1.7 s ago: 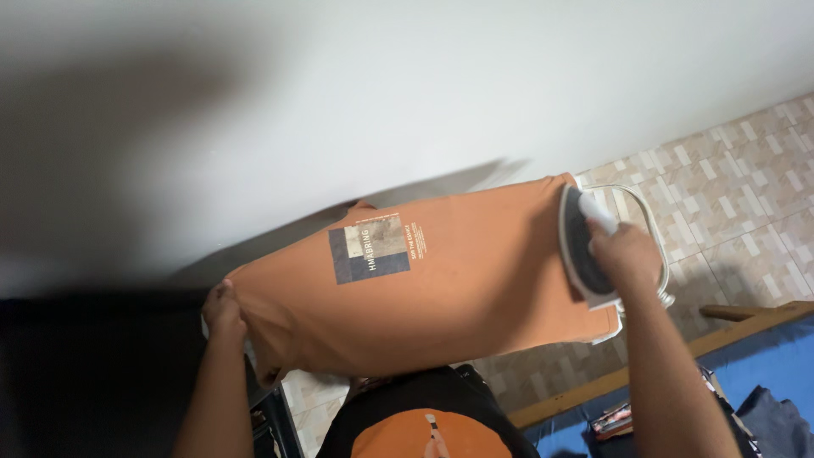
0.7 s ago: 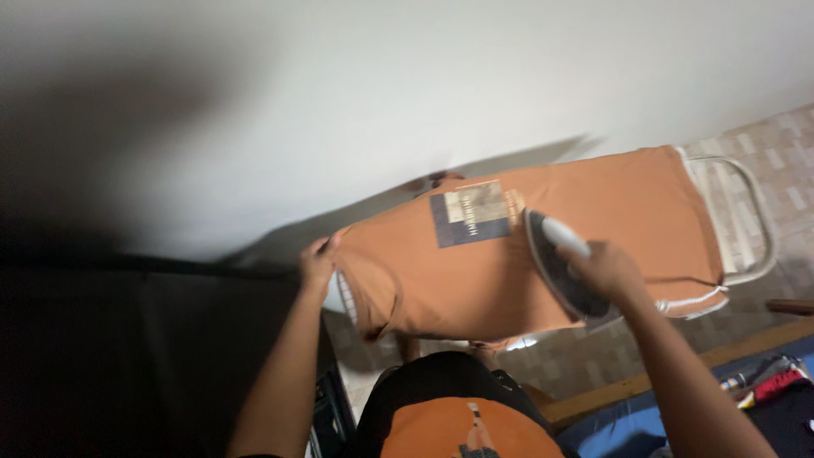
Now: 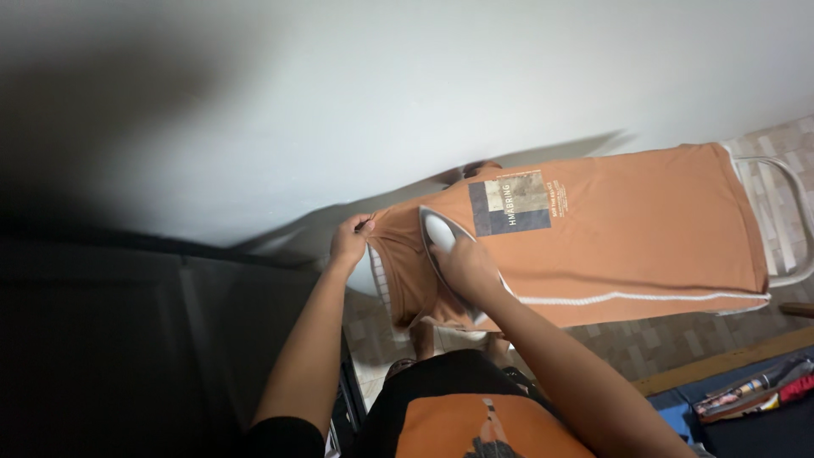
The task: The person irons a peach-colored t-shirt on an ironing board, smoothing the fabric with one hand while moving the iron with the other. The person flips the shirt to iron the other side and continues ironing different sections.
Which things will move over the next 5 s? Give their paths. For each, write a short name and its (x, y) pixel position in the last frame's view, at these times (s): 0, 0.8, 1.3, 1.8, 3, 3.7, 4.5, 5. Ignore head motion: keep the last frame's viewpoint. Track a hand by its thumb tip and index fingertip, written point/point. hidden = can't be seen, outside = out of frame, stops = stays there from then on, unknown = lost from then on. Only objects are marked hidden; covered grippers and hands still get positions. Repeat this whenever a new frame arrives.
peach t-shirt with square print: (560, 244) (557, 237) (591, 222) stops
white and gray clothes iron: (455, 261) (627, 250) (570, 275) (593, 196) (749, 231) (615, 311) (569, 285) (477, 244)
left hand: (372, 223)/(369, 218) (372, 214)/(368, 211) (500, 244)/(489, 210) (499, 253)/(487, 215) (500, 255)/(487, 217) (501, 257)/(490, 216) (428, 282)/(415, 246) (422, 288)/(405, 252)
right hand: (432, 249)/(457, 251) (630, 223)/(638, 252) (563, 262)/(584, 273) (582, 176)/(593, 178) (751, 217)/(759, 245) (591, 323)/(610, 318) (556, 302)/(565, 283) (442, 236)/(467, 243)

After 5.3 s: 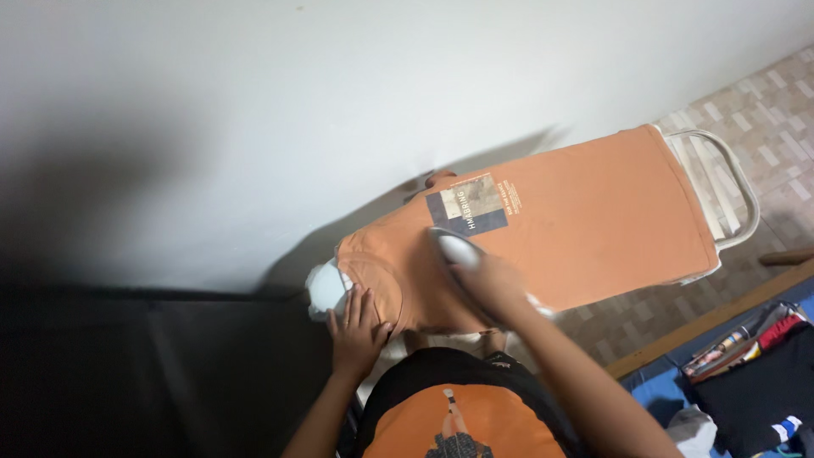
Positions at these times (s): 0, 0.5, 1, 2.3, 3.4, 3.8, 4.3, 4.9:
peach t-shirt with square print: (524, 235) (524, 235) (524, 235) (504, 226) (509, 242) (496, 254) (470, 265) (487, 260)
white and gray clothes iron: (473, 271) (552, 254) (585, 179) (716, 151) (716, 151) (716, 151) (716, 151) (657, 178)
left hand: (388, 324)/(367, 292) (457, 292)/(439, 255) (497, 311)/(468, 241) (314, 245)/(311, 249) (329, 303)/(335, 301) (309, 299)/(310, 299) (295, 316)/(297, 319) (357, 271)/(343, 261)
right hand: (452, 267)/(474, 269) (544, 239)/(564, 250) (571, 156)/(593, 172) (658, 214)/(679, 212) (686, 292)/(699, 298) (686, 302)/(697, 299) (753, 206)/(762, 216) (657, 172)/(698, 174)

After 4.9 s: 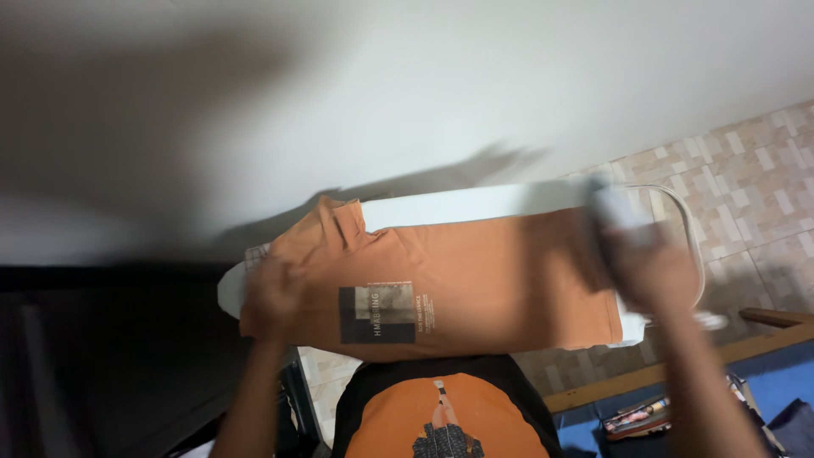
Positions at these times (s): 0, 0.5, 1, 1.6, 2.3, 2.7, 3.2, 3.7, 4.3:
peach t-shirt with square print: (432, 286) (440, 277) (432, 270) (441, 269) (459, 263) (454, 263) (439, 269) (440, 267) (433, 274)
white and gray clothes iron: (613, 235) (525, 267) (571, 287) (577, 277) (440, 286) (423, 255) (439, 236) (437, 231) (394, 239)
left hand: (302, 271)/(289, 258) (387, 228)/(382, 223) (389, 218)/(384, 216) (394, 217)/(389, 215) (390, 216)/(385, 213) (378, 216)/(379, 197) (376, 217)/(377, 202) (373, 212)/(369, 209) (361, 216)/(361, 214)
right hand: (613, 231)/(651, 240) (523, 251)/(546, 261) (568, 271)/(591, 277) (579, 260)/(601, 275) (428, 284)/(456, 282) (410, 247)/(434, 237) (426, 231)/(449, 221) (423, 230)/(446, 217) (379, 256)/(387, 235)

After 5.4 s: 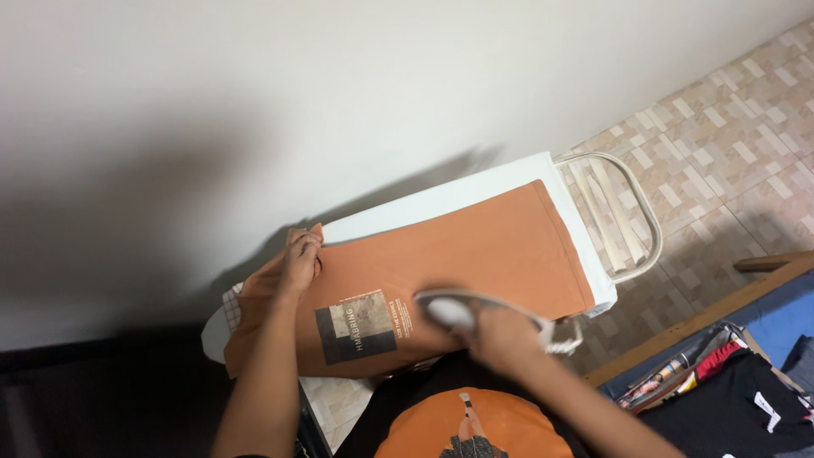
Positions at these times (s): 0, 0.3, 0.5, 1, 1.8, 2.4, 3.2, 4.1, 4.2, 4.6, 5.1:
peach t-shirt with square print: (413, 282) (414, 284) (419, 280) (435, 269) (439, 272) (445, 275) (451, 279) (444, 276) (442, 282) (469, 288) (466, 281)
white and gray clothes iron: (473, 318) (535, 272) (578, 251) (419, 277) (392, 245) (393, 248) (552, 203) (531, 224) (586, 212) (637, 196) (612, 190)
left hand: (313, 244)/(319, 245) (322, 241)/(326, 244) (346, 247)/(335, 245) (356, 244)/(347, 242) (347, 233)/(348, 238) (346, 236)/(347, 240) (352, 245)/(351, 231) (283, 340)/(290, 330) (279, 338)/(287, 321) (362, 344)/(368, 318) (414, 396)/(424, 355)
right hand: (461, 327)/(481, 309) (524, 262)/(549, 261) (568, 232)/(595, 240) (407, 273)/(431, 263) (382, 263)/(394, 241) (388, 268)/(387, 247) (537, 200)/(559, 175) (521, 213)/(544, 219) (574, 198)/(606, 197) (636, 185)/(661, 186) (444, 304)/(410, 308)

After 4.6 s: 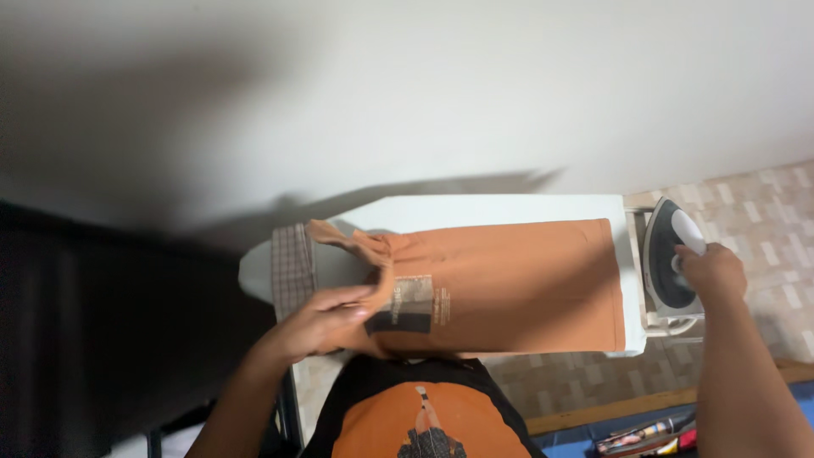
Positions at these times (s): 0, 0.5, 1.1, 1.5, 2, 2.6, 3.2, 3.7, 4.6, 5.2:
peach t-shirt with square print: (483, 290) (484, 281) (357, 382) outside (485, 371) (484, 290) (475, 282) (483, 282) (470, 282) (458, 282)
white and gray clothes iron: (673, 260) (652, 244) (652, 244) (652, 244) (652, 244) (652, 244) (652, 244) (652, 244) (652, 244) (576, 260)
left hand: (364, 309)/(375, 288) (403, 371)/(423, 337) outside/(228, 434) outside (448, 281)/(440, 272) (498, 229)/(511, 207) (600, 240)/(586, 233) (595, 239)/(597, 215) (439, 265)/(422, 252) (423, 262)/(411, 257)
right hand: (677, 247)/(701, 257) (453, 298)/(420, 291) (431, 298)/(429, 291) outside (696, 360)/(685, 362) (604, 320)/(594, 324) (578, 331)/(575, 341) (588, 328)/(612, 332) (682, 266)/(714, 252) (579, 252)/(606, 249)

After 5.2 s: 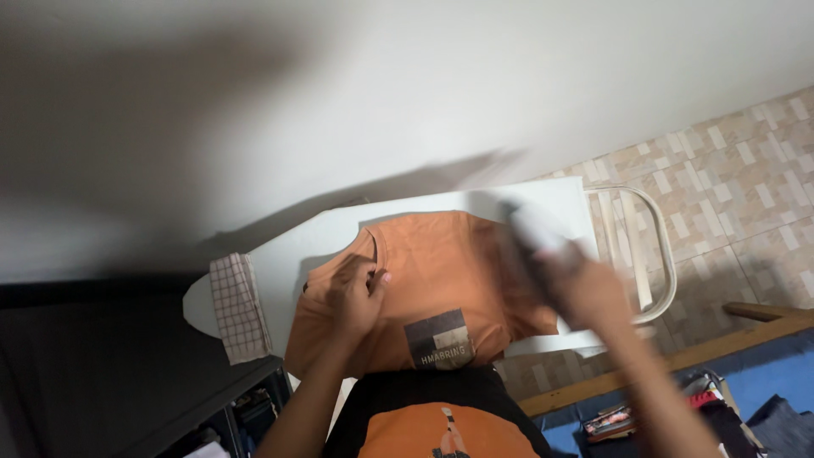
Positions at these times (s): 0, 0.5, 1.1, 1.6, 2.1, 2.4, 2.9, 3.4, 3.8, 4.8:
white and gray clothes iron: (544, 261) (522, 285) (541, 329) (513, 297) (512, 254) (439, 293) (451, 273) (469, 288) (515, 311) (537, 277)
left hand: (388, 275)/(375, 270) (393, 278)/(385, 277) (386, 280)/(382, 285) (384, 277)/(379, 280) (384, 276)/(378, 279) (387, 282)/(380, 285) (389, 283)/(382, 285) (386, 279)/(379, 283) (387, 280)/(380, 283) (380, 239)/(370, 239)
right hand: (546, 254)/(573, 247) (523, 275)/(547, 277) (544, 336)/(564, 314) (510, 292)/(536, 289) (503, 235)/(528, 245) (429, 295)/(457, 283) (442, 284)/(460, 259) (462, 292)/(476, 266) (510, 313)/(536, 310) (535, 262)/(554, 268)

